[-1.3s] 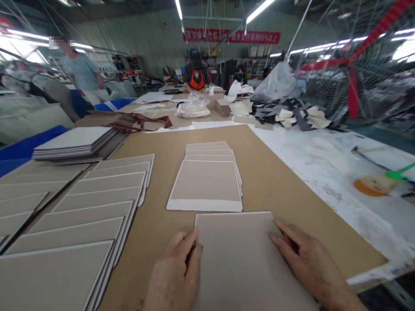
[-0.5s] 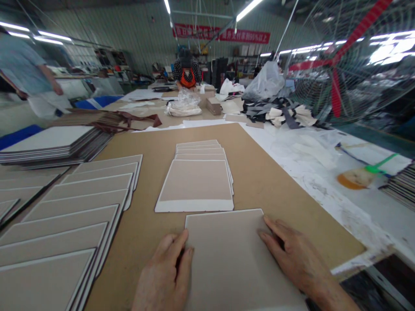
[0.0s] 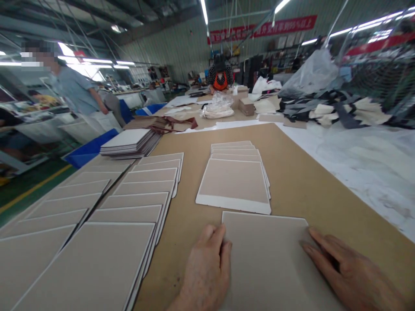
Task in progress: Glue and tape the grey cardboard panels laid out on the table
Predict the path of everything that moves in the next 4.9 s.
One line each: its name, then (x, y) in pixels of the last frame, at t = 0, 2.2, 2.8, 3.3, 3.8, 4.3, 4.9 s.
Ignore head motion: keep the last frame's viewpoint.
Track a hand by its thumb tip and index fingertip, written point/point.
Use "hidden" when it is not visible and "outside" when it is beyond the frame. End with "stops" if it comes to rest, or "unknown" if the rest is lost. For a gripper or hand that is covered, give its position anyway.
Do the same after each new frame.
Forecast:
grey cardboard panel with white edges: (271, 266) (243, 225) (231, 195) (236, 197) (233, 207) stops
grey cardboard panel with white edges: (88, 270) (88, 270) (88, 270) (88, 270) (88, 270) (80, 302) (109, 261)
left hand: (225, 242)/(229, 232) (170, 238)/(206, 217) (186, 212)/(206, 197) (146, 194)/(144, 195) outside/(47, 289) outside/(25, 310) outside/(34, 292)
right hand: (308, 246)/(308, 233) (328, 249)/(294, 236) (273, 216)/(249, 202) (281, 209)/(266, 199) outside outside outside

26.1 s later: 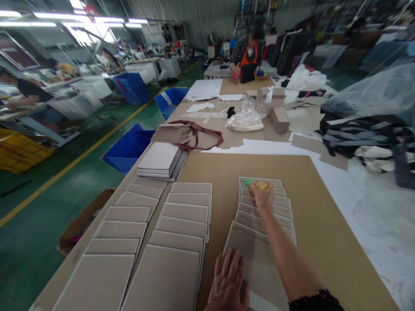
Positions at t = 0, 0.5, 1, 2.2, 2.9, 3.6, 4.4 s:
amber glue bottle with green nozzle: (259, 186) (252, 208) (240, 249) (218, 200) (189, 195) (210, 214) (200, 212)
left hand: (244, 284)/(245, 259) (252, 308)/(248, 274) (160, 303)/(173, 281) (161, 299)/(171, 280) (167, 297)/(171, 281) (161, 304)/(169, 284) (160, 305)/(169, 284)
right hand: (253, 184)/(261, 182) (249, 209)/(254, 207) (232, 248)/(241, 249) (210, 198)/(223, 196) (182, 196)/(194, 191) (200, 210)/(214, 211) (190, 211)/(205, 207)

